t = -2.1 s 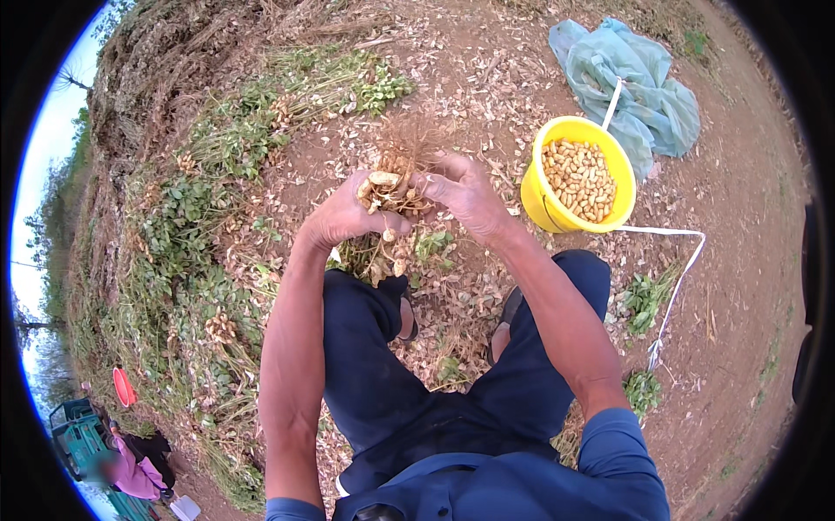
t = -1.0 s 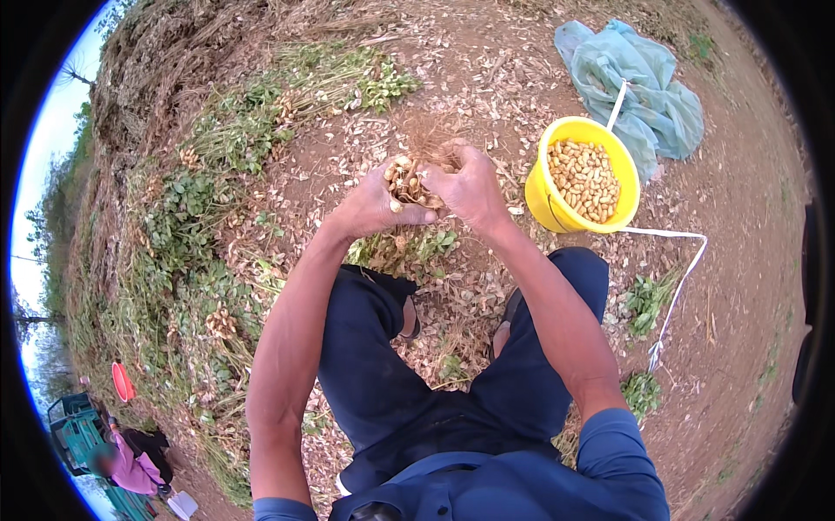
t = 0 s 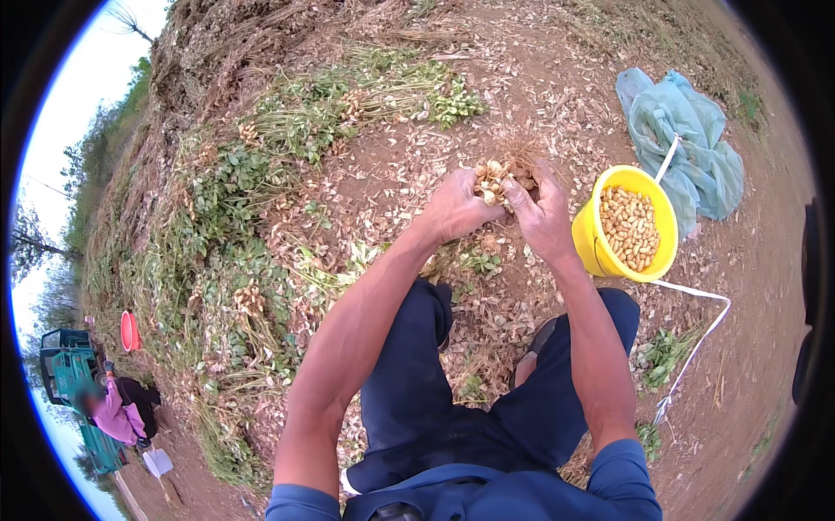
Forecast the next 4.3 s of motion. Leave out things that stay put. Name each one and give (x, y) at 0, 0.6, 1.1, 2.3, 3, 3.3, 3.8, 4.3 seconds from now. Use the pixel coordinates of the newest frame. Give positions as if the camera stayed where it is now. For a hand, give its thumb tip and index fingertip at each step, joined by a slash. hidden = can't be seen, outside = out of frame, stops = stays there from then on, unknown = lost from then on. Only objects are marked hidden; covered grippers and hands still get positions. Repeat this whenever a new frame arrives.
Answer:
uprooted peanut plant bunch: (496, 186) (496, 199) (473, 193) (478, 197) (471, 201) (485, 186) (491, 175) (489, 167)
left hand: (505, 211)/(506, 192) (506, 228)/(514, 196) (488, 213)/(488, 186) (487, 224)/(499, 195) (478, 223)/(483, 192) (486, 204)/(495, 186) (513, 180)/(517, 182) (511, 175)/(518, 178)
right hand: (508, 180)/(507, 165) (529, 174)/(516, 170) (532, 162)/(523, 162) (501, 189)/(495, 175) (520, 195)/(510, 178) (550, 188)/(546, 175) (642, 182)/(647, 184) (551, 185)/(533, 182)

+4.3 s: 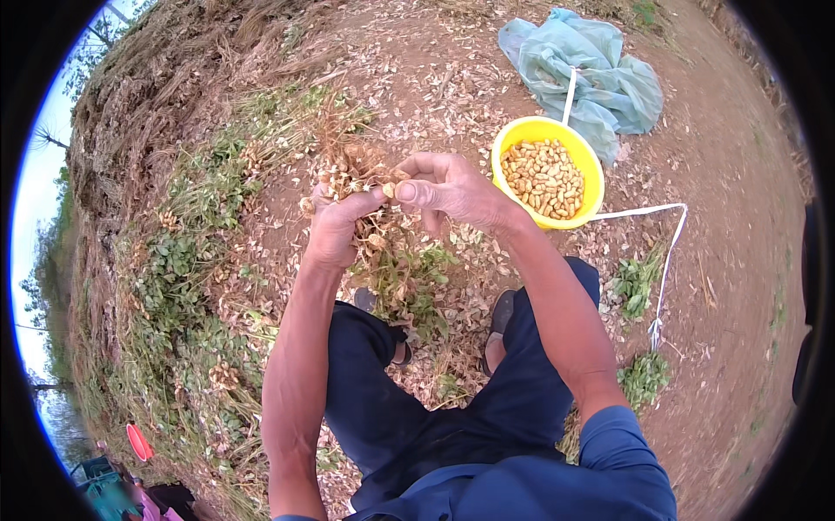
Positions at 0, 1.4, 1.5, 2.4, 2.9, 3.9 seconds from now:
uprooted peanut plant bunch: (350, 189) (367, 206) (367, 206) (347, 191) (366, 208) (359, 201)
left hand: (376, 187)/(389, 185) (400, 218)/(397, 195) (401, 218)/(397, 197) (345, 198)/(343, 158) (355, 204)/(362, 170) (363, 201)/(356, 166)
right hand: (403, 185)/(402, 183) (411, 207)/(394, 206) (411, 207)/(395, 206) (410, 207)/(390, 218) (381, 203)/(386, 229) (377, 191)/(385, 217)

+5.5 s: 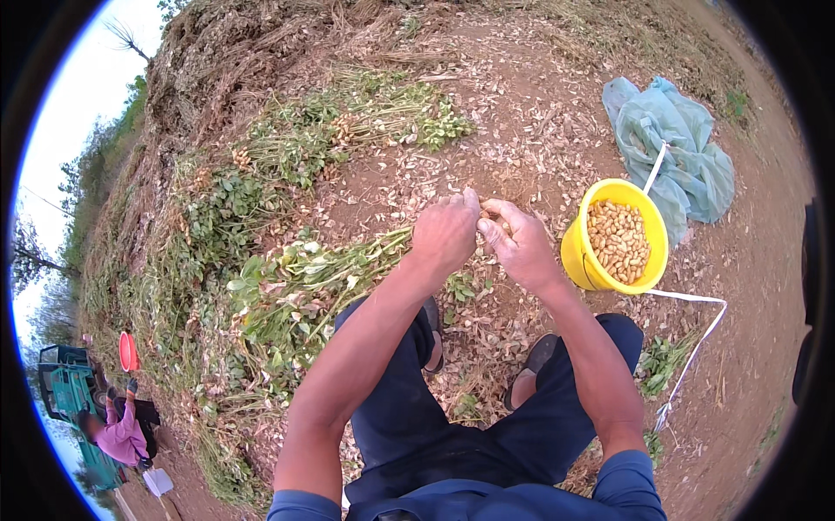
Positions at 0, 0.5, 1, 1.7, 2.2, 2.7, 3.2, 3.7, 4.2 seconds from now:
uprooted peanut plant bunch: (463, 215) (466, 227) (467, 219) (477, 224) (483, 225) (489, 225) (467, 217) (476, 218) (483, 225)
handful of peanut pods: hidden hidden (541, 222) (538, 214) (535, 209) (528, 214) (521, 219) (515, 224) hidden
left hand: (464, 224)/(465, 192) (466, 235)/(458, 180) (480, 237)/(465, 179) (485, 253)/(488, 163) (490, 244)/(483, 194) (494, 227)/(494, 212) (476, 191)/(486, 182) (475, 188)/(489, 196) (475, 181)/(487, 195)
right hand: (484, 222)/(484, 210) (485, 222)/(477, 215) (549, 205)/(531, 205) (516, 200)/(500, 201) (510, 196)/(498, 197) (541, 180)/(524, 190) (532, 214)/(521, 224) (493, 217)/(497, 195) (521, 213)/(514, 211)

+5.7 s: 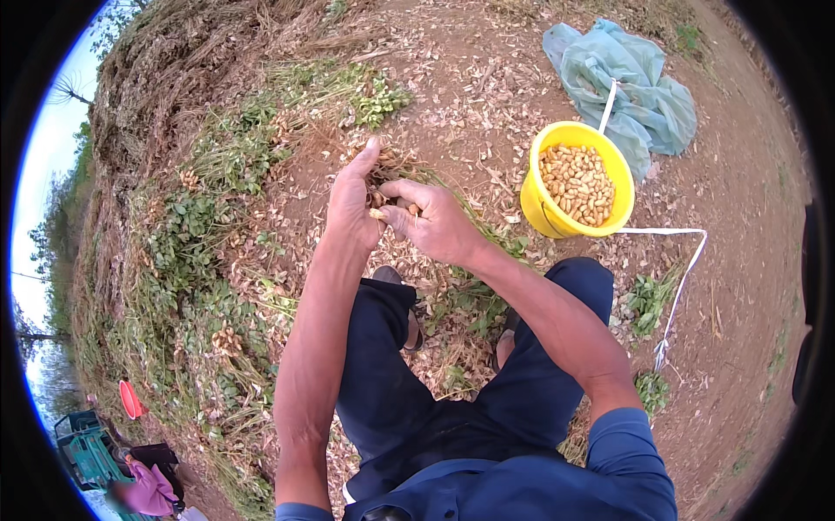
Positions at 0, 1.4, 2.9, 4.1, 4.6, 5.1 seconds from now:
uprooted peanut plant bunch: (386, 185) (379, 170) (397, 186) (383, 210) (382, 177) (426, 167)
handful of peanut pods: (410, 208) hidden (458, 176) (449, 234) (498, 166) (492, 158)
left hand: (370, 141)/(384, 149) (342, 131)/(371, 130) (373, 139)/(402, 142) (406, 204)/(408, 162) (418, 176)/(406, 160) (458, 170)/(447, 156)
right hand: (382, 209)/(382, 201) (423, 224)/(404, 227) (426, 173)/(426, 173) (457, 211)/(450, 230) (510, 126)/(482, 124) (525, 118)/(488, 118)

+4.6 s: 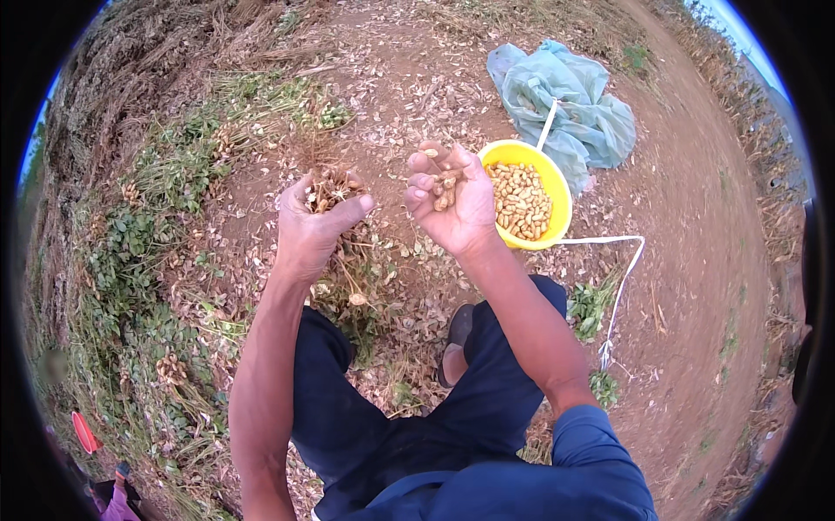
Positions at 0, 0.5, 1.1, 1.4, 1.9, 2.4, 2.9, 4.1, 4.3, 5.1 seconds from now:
uprooted peanut plant bunch: (330, 198) (373, 188) (346, 183) (338, 191) (318, 194) (231, 258) hidden hidden hidden hidden
handful of peanut pods: (444, 186) (437, 179) (541, 161) hidden hidden hidden hidden hidden hidden hidden
left hand: (366, 198)/(354, 181) (404, 191)/(393, 177) (379, 180)/(370, 174) (371, 182)/(358, 187) (349, 181)/(335, 179) (253, 241)/(255, 209) (308, 498)/(306, 498) (289, 400)/(285, 400) (261, 347)/(255, 341) (272, 331)/(270, 330)
right hand: (456, 148)/(430, 145) (471, 140)/(436, 140) (557, 145)/(537, 140) (559, 161)/(539, 164) (574, 159)/(549, 156) (556, 137)/(533, 136) (539, 151)/(536, 135) (556, 161)/(550, 149) (559, 164)/(553, 154) (534, 155)/(528, 150)

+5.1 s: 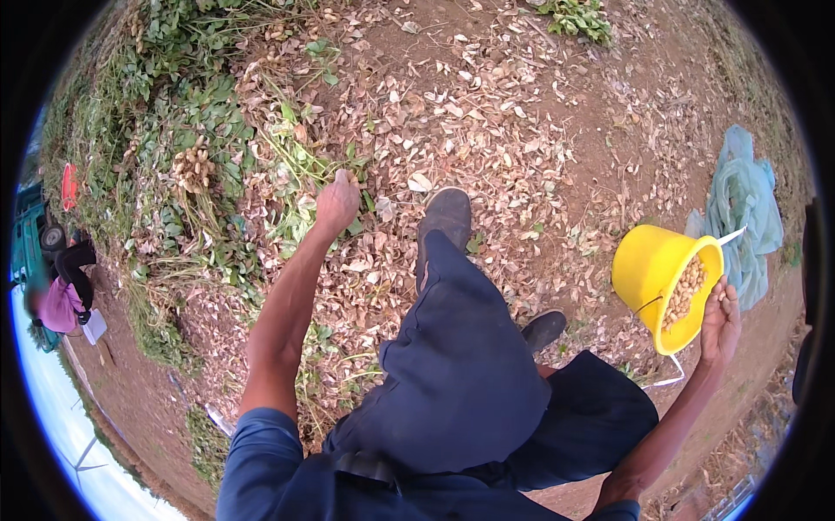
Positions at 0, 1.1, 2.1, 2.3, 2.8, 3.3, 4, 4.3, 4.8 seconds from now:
small cluster of peanut pods: hidden (645, 302) (687, 315) (697, 314) (686, 293) (723, 351) (703, 319) (677, 308) (684, 290)
left hand: (356, 187)/(353, 182) (654, 298)/(656, 288) (702, 257)/(691, 279) (712, 296)/(699, 295) (691, 280)/(672, 264) (678, 191)/(649, 177) (708, 290)/(688, 303) (714, 277)/(690, 292) (701, 280)/(680, 281)
right hand: (727, 297)/(726, 284) (676, 321)/(660, 272) (720, 331)/(713, 329) (724, 308)/(720, 303) (712, 298)/(706, 293) (739, 353)/(732, 336) (733, 305)/(707, 310) (720, 302)/(696, 295) (702, 284)/(689, 282)

